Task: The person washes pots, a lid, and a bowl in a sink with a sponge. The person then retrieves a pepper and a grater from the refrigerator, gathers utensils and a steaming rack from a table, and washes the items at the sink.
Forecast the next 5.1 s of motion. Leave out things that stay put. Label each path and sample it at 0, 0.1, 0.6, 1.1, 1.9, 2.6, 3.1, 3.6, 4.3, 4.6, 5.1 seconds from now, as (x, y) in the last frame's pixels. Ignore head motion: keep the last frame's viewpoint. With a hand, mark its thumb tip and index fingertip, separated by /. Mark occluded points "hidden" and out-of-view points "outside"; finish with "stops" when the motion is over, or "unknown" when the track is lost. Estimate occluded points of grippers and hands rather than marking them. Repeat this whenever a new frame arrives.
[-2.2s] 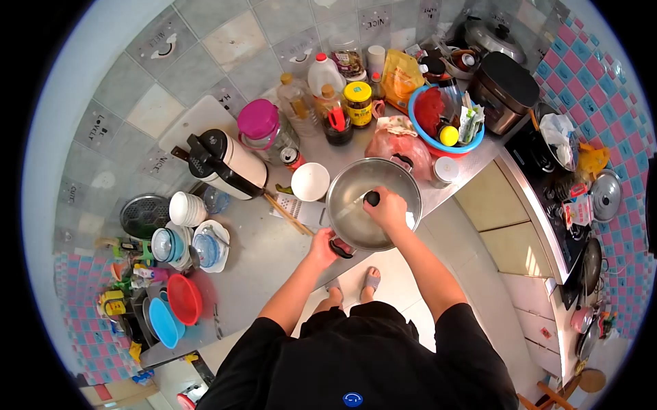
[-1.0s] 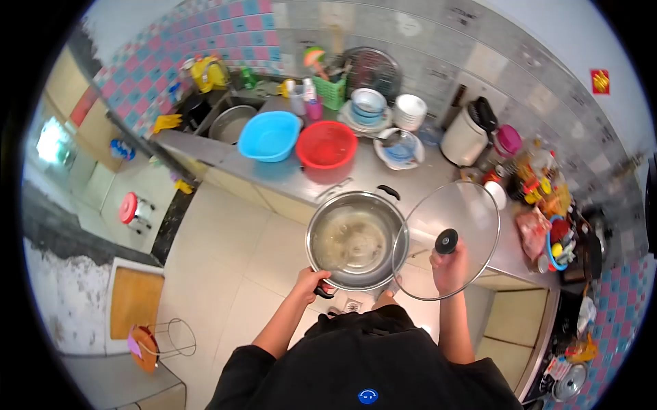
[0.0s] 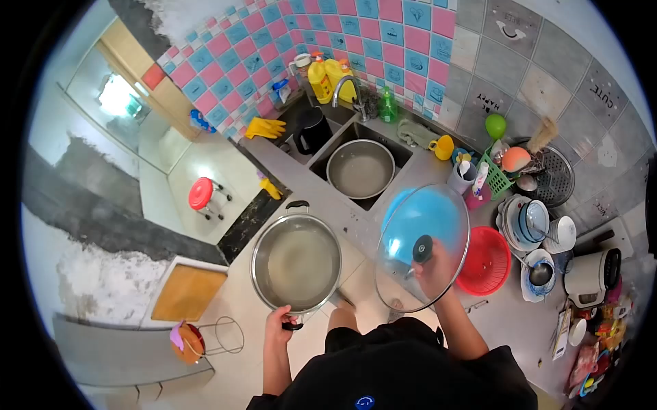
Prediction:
steel pot with black handles: (297, 262) (295, 242) (292, 162) (330, 137) (318, 129) (303, 153) (289, 158) (287, 159) (290, 157) (293, 155) (305, 154)
glass lid with black knob: (423, 248) (412, 232) (373, 192) (388, 185) (342, 149) (299, 146) (291, 164) (289, 164) (293, 161) (296, 161) (308, 158)
large steel bowl: (360, 169) (360, 169) (360, 169) (360, 169) (360, 169) (360, 169) (365, 173) (361, 164) (351, 127) (351, 106) (394, 136)
left hand: (287, 305)/(286, 308) (282, 282)/(281, 284) (270, 189)/(272, 187) (304, 155)/(300, 143) (293, 143)/(296, 131) (279, 156)/(279, 162) (264, 165)/(264, 169) (263, 165)/(263, 169) (269, 158)/(269, 163) (272, 155)/(273, 160) (282, 150)/(280, 158)
right hand: (433, 241)/(424, 243) (423, 226)/(415, 230) (384, 190)/(378, 194) (401, 187)/(395, 187) (348, 150)/(352, 153) (299, 147)/(309, 143) (369, 194)/(371, 199) (377, 168)/(381, 173) (359, 124)/(360, 122) (347, 114)/(343, 116) (388, 165)/(392, 160)

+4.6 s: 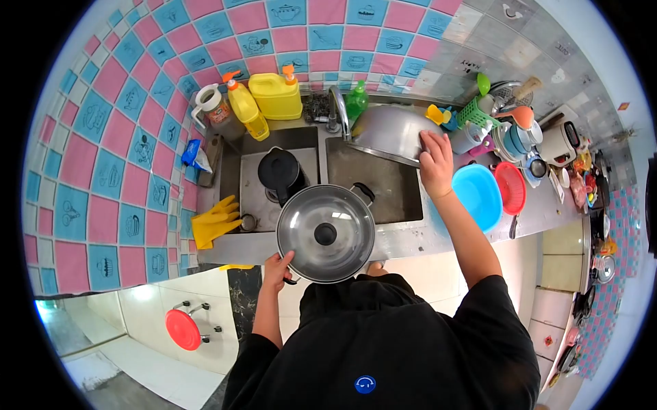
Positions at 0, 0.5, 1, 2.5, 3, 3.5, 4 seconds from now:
steel pot with black handles: (325, 233) (343, 221) (417, 192) (488, 193) stops
glass lid with black knob: (325, 234) (342, 220) (410, 189) (505, 191) (512, 169) (406, 170) (376, 169)
large steel bowl: (395, 134) (454, 146) (528, 222) (543, 215) stops
left hand: (291, 252)/(291, 256) (305, 238)/(306, 247) (373, 201)/(373, 212) (468, 188)/(463, 198) (457, 186)/(457, 194) (337, 157)/(340, 157) (316, 118)/(317, 113)
right hand: (425, 153)/(429, 159) (492, 185)/(497, 179) (520, 255)/(522, 256) (502, 193)/(507, 184) (524, 175)/(529, 168) (414, 169)/(409, 166) (385, 167)/(376, 164)

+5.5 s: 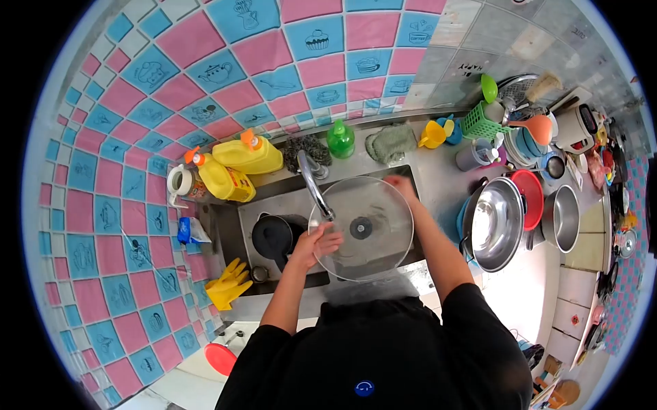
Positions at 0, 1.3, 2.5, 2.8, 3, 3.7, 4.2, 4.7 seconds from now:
glass lid with black knob: (360, 228) (367, 230) (381, 233) (373, 227) (365, 233) (360, 236) (355, 233) (363, 231)
grey-green dishcloth: (390, 143) hidden (406, 222) (399, 239) (393, 241) (334, 223) (360, 202) (357, 232)
left hand: (322, 226)/(331, 224) (329, 228)/(339, 231) (393, 214)/(381, 200) (346, 216)/(330, 207) (336, 220)/(337, 209) (348, 248)/(352, 245) (342, 249)/(333, 218) (344, 230)/(336, 214)
right hand: (385, 185)/(382, 180) (348, 231)/(345, 211) (398, 230)/(404, 228) (409, 233)/(403, 230) (400, 234)/(391, 233) (336, 231)/(332, 217) (363, 207)/(358, 196) (355, 245)/(364, 229)

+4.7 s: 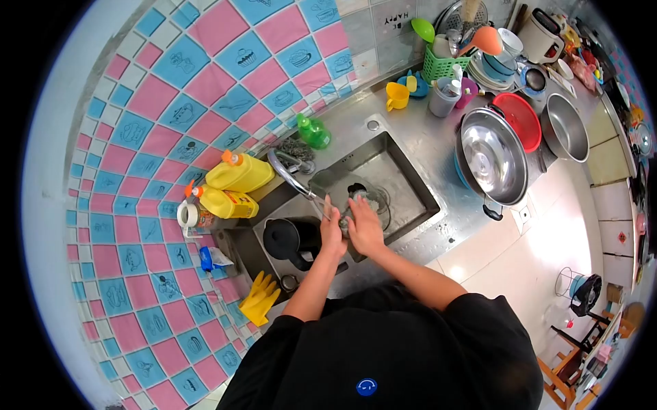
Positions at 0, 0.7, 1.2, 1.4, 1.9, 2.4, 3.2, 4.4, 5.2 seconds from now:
glass lid with black knob: (355, 203) (359, 214) (357, 211) (346, 204) (361, 204) (368, 205) (357, 218) (344, 217) (348, 219)
grey-green dishcloth: (354, 208) (337, 183) (350, 183) (369, 192) (352, 199) (383, 201) (369, 193) (358, 188) (359, 193)
left hand: (335, 207)/(326, 196) (348, 217)/(346, 203) (339, 224)/(330, 197) (328, 219)/(321, 192) (337, 202)/(340, 198) (354, 182)/(347, 182) (338, 239)/(335, 213) (332, 241)/(318, 214) (339, 239)/(327, 220)
right hand: (349, 217)/(354, 200) (327, 194)/(327, 178) (342, 175)/(342, 172) (366, 189)/(363, 184) (343, 225)/(344, 204) (382, 207)/(384, 193) (366, 209)/(356, 196) (352, 197)/(352, 179) (355, 181)/(361, 183)

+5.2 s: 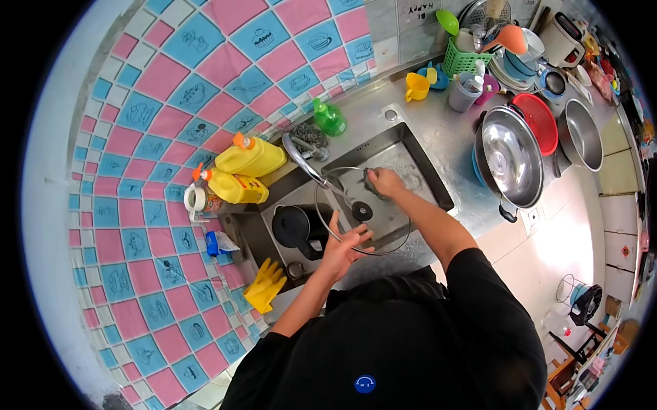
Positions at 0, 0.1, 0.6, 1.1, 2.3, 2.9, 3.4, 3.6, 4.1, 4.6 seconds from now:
glass lid with black knob: (361, 210) (364, 208) (369, 206) (360, 203) (357, 196) (369, 208) (362, 199) (365, 194) (396, 184) (374, 199)
grey-green dishcloth: (374, 183) (375, 176) (350, 167) (360, 170) (380, 204) (338, 202) (384, 198) (362, 223) (415, 191) (415, 196)
left hand: (353, 231)/(341, 211) (326, 213)/(343, 211) (348, 220)/(354, 199) (345, 227)/(342, 200) (351, 219)/(338, 201) (349, 233)/(348, 214) (355, 223)/(342, 200) (359, 203)/(352, 185) (389, 181)/(378, 164) (349, 215)/(354, 198)
right hand: (370, 171)/(375, 173) (368, 165)/(374, 170) (355, 182)/(348, 169) (356, 179)/(357, 159) (378, 218)/(374, 200) (340, 220)/(326, 200) (373, 210)/(379, 193) (364, 235)/(364, 207) (420, 184)/(421, 179) (410, 187)/(407, 188)

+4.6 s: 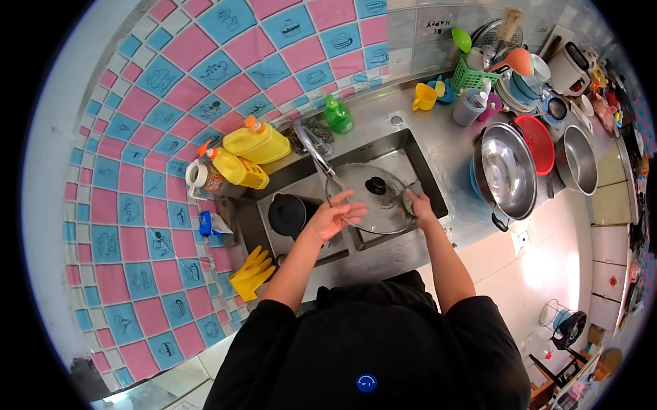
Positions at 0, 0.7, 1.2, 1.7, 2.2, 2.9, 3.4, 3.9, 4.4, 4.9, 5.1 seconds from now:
glass lid with black knob: (373, 196) (366, 205) (358, 202) (357, 212) (359, 203) (358, 181) (356, 193) (369, 184) (370, 177) (368, 191) (365, 187)
grey-green dishcloth: (412, 199) (350, 170) (339, 180) (347, 171) (338, 163) (350, 188) (384, 182) (391, 197) (382, 213) (399, 206) (389, 221)
left hand: (348, 206)/(354, 191) (361, 221)/(363, 199) (350, 220)/(356, 204) (349, 220)/(356, 206) (348, 207)/(340, 182) (342, 192)/(326, 173) (335, 199)/(325, 180) (359, 194)/(346, 178) (375, 191)/(363, 177) (339, 191)/(347, 183) (373, 215)/(370, 204)
right hand: (408, 190)/(405, 191) (346, 177)/(345, 161) (333, 185)/(329, 175) (336, 163)/(341, 167) (335, 160)/(331, 152) (346, 204)/(353, 184) (387, 174)/(386, 174) (386, 201)/(395, 192) (394, 204)/(377, 201) (407, 195)/(400, 198) (395, 207)/(389, 208)

